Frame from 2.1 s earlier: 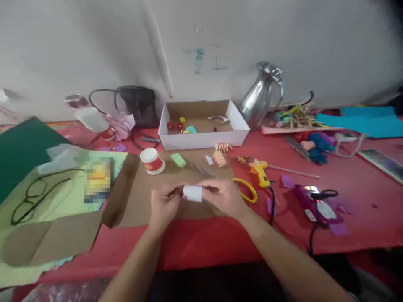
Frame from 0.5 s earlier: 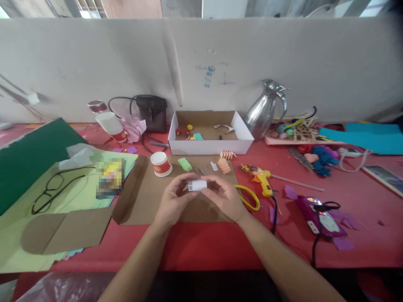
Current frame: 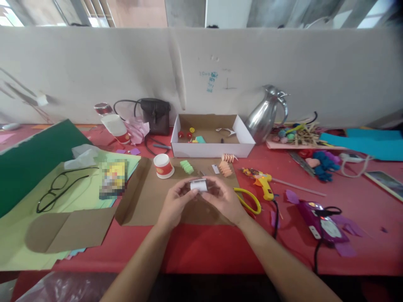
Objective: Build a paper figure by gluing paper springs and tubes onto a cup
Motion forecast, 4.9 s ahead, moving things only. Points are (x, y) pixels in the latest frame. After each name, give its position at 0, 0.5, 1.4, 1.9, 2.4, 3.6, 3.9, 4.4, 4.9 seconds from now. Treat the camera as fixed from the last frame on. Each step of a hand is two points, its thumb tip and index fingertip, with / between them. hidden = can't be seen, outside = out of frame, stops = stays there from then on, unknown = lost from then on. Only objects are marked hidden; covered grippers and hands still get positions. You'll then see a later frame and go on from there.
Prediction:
small white paper tube: (198, 185) (201, 190) (202, 200) (204, 202) (204, 200) stops
left hand: (197, 190)/(197, 179) (198, 193)/(199, 184) (191, 195)/(198, 193) (194, 197)/(202, 194) (193, 197)/(202, 194) (195, 198)/(202, 192) (190, 197)/(198, 193) (191, 196)/(199, 193) (193, 196)/(199, 193)
right hand: (203, 194)/(202, 179) (211, 190)/(205, 181) (207, 197)/(203, 189) (210, 197)/(203, 196) (209, 195)/(202, 195) (211, 195)/(202, 194) (207, 196)/(200, 191) stops

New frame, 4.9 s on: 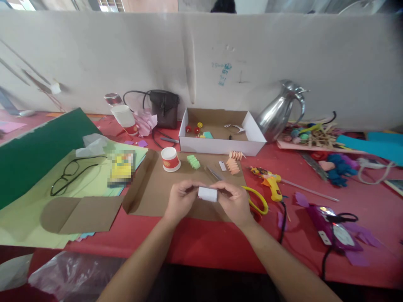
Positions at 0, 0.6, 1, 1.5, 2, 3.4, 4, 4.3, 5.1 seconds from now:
small white paper tube: (208, 195) (207, 194) (208, 194) (210, 194) (209, 193) (206, 193) (205, 192) (207, 194) (211, 180)
left hand: (199, 190)/(206, 188) (197, 190)/(205, 189) (199, 190)/(206, 187) (199, 190)/(206, 188) (201, 190)/(207, 188) (199, 189)/(205, 186) (197, 189)/(205, 184) (195, 189)/(207, 186) (193, 184)/(203, 178)
right hand: (215, 191)/(209, 189) (213, 193)/(206, 190) (215, 192)/(207, 189) (216, 191)/(209, 190) (215, 191)/(209, 187) (213, 192)/(206, 190) (213, 191)/(207, 189) (217, 192)/(207, 192) (217, 180)/(216, 189)

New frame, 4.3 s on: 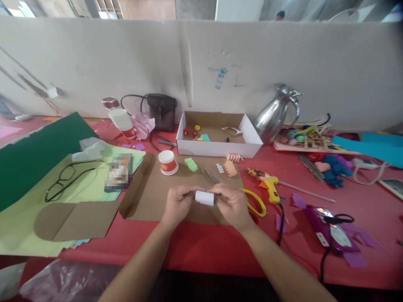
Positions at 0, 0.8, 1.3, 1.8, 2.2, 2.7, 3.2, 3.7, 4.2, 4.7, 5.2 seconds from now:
small white paper tube: (205, 198) (209, 184) (206, 184) (207, 185) (205, 185) (206, 185) (200, 182) (206, 184) (194, 177) (191, 175) (188, 172)
red and yellow handled scissors: (243, 191) (243, 191) (243, 191) (243, 191) (243, 191) (243, 191) (243, 191) (243, 191) (230, 194) (234, 198) (243, 204)
left hand: (193, 193)/(204, 190) (190, 188)/(201, 182) (204, 193)/(204, 190) (203, 190)/(203, 191) (202, 190)/(202, 190) (203, 191)/(202, 194) (195, 182)/(198, 181) (204, 191)/(203, 192) (193, 182)/(192, 182) (190, 180)/(188, 179) (185, 179)/(186, 175)
right hand: (214, 195)/(205, 196) (214, 183)/(214, 192) (210, 189)/(212, 196) (211, 189)/(219, 200) (210, 190)/(215, 200) (211, 190)/(217, 200) (222, 184)/(211, 185) (213, 189)/(211, 192) (243, 206)/(235, 191) (254, 216)/(241, 196) (245, 226)/(244, 196)

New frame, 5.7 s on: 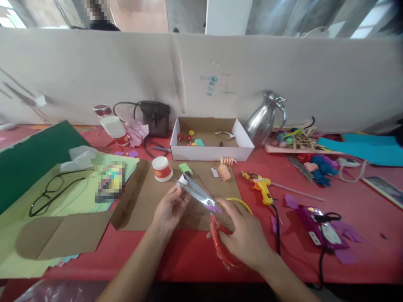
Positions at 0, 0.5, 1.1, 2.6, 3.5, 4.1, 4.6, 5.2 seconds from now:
red and yellow handled scissors: (214, 208) (212, 210) (212, 210) (215, 214) (222, 216) stops
right hand: (215, 225)/(216, 201) (214, 224)/(215, 200) (216, 225)/(214, 202) (218, 230)/(212, 207) (227, 230)/(222, 207) (221, 233)/(215, 210) (221, 238)/(218, 212) (224, 237)/(216, 210)

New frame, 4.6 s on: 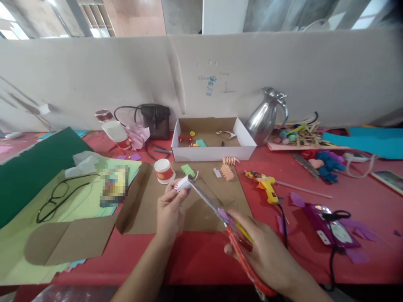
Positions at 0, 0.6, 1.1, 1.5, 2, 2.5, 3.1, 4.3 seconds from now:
red and yellow handled scissors: (225, 220) (226, 220) (226, 218) (225, 218) (221, 214) (222, 219) (221, 215) (228, 202)
left hand: (185, 190)/(185, 184) (189, 193)/(189, 189) (182, 188)/(186, 187) (184, 187)/(184, 185) (190, 190)/(189, 185) (185, 188)/(185, 183) (188, 191)/(187, 186) (172, 182)/(179, 187)
right hand: (227, 240)/(222, 213) (230, 238)/(220, 212) (233, 235)/(224, 212) (227, 235)/(225, 211) (227, 231)/(219, 212) (229, 237)/(218, 213) (223, 231)/(221, 209) (233, 206)/(229, 197)

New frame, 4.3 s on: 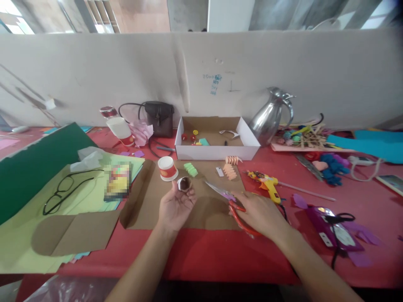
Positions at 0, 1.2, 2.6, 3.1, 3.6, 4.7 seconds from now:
small white paper tube: (184, 184) (173, 182) (199, 195) (203, 196) (193, 186) (205, 199)
red and yellow handled scissors: (232, 200) (240, 200) (241, 197) (241, 197) (232, 196) (224, 187)
left hand: (176, 179)/(183, 185) (181, 183)/(172, 179) unknown
right hand: (236, 205)/(231, 196) (243, 210)/(242, 196) (205, 203)/(201, 184) (207, 200)/(207, 187) (243, 212)/(237, 194) (214, 196)/(220, 183)

